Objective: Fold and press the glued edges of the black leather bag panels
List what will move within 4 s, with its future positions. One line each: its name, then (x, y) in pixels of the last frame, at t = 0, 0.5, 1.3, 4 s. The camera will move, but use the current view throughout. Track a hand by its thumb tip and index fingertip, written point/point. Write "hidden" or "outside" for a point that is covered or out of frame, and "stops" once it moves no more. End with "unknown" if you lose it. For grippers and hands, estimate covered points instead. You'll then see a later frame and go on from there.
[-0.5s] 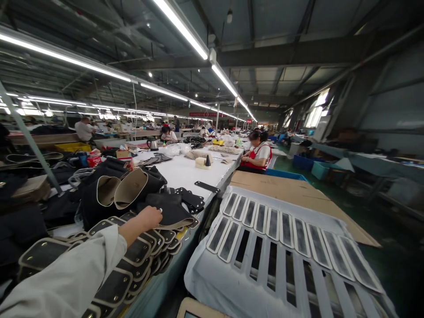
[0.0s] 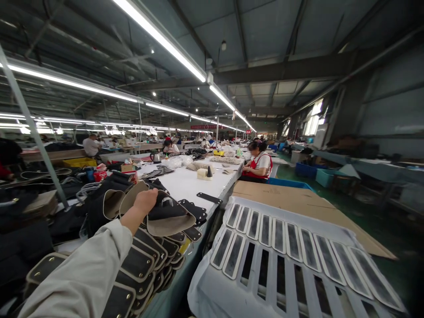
black leather bag shell with beige interior: (168, 215) (230, 271) outside hidden
left hand: (156, 194)/(155, 195) (208, 232)/(219, 218) outside unknown

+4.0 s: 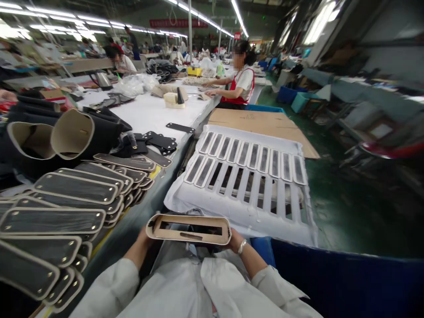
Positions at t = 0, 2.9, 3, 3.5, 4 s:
black bag liner with white-edged gray base: (205, 171) (204, 182) (207, 187) (196, 187) (187, 197)

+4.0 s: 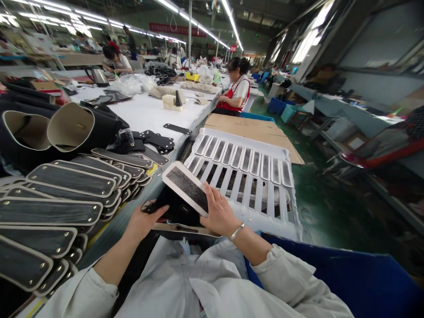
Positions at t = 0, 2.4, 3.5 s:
black bag liner with white-edged gray base: (185, 192) (183, 211) (180, 221)
left hand: (168, 206)/(162, 204) (158, 226)/(161, 227) (153, 225)/(159, 223)
right hand: (205, 216)/(206, 183) (202, 226)/(196, 206) (200, 240)/(188, 218)

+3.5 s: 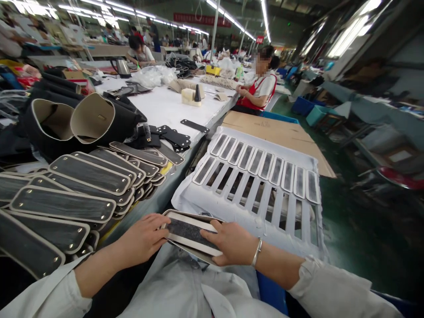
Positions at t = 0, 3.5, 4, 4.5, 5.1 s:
black leather bag shell with beige interior: (190, 250) (203, 250) (198, 247) (195, 250) (200, 250)
black bag liner with white-edged gray base: (192, 234) (203, 236) (198, 233) (197, 234) (202, 234)
left hand: (164, 237)/(170, 234) (165, 213)/(161, 218) (167, 223)/(158, 234) unknown

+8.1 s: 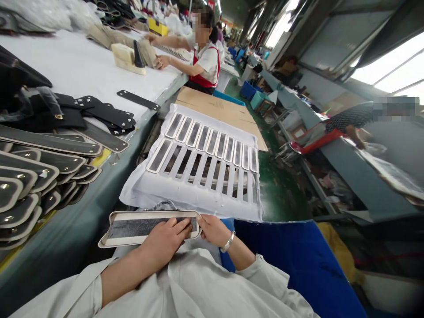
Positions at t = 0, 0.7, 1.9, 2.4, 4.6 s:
black leather bag shell with beige interior: (150, 234) (150, 233) (150, 233) (153, 240) (158, 244)
left hand: (182, 238)/(192, 227) (180, 237)/(191, 227) (161, 232)/(167, 221) (114, 221)/(98, 227) unknown
right hand: (196, 215)/(195, 224) (193, 209)/(195, 222) (191, 219)/(198, 226) (190, 221)/(198, 226) (182, 214)/(176, 210)

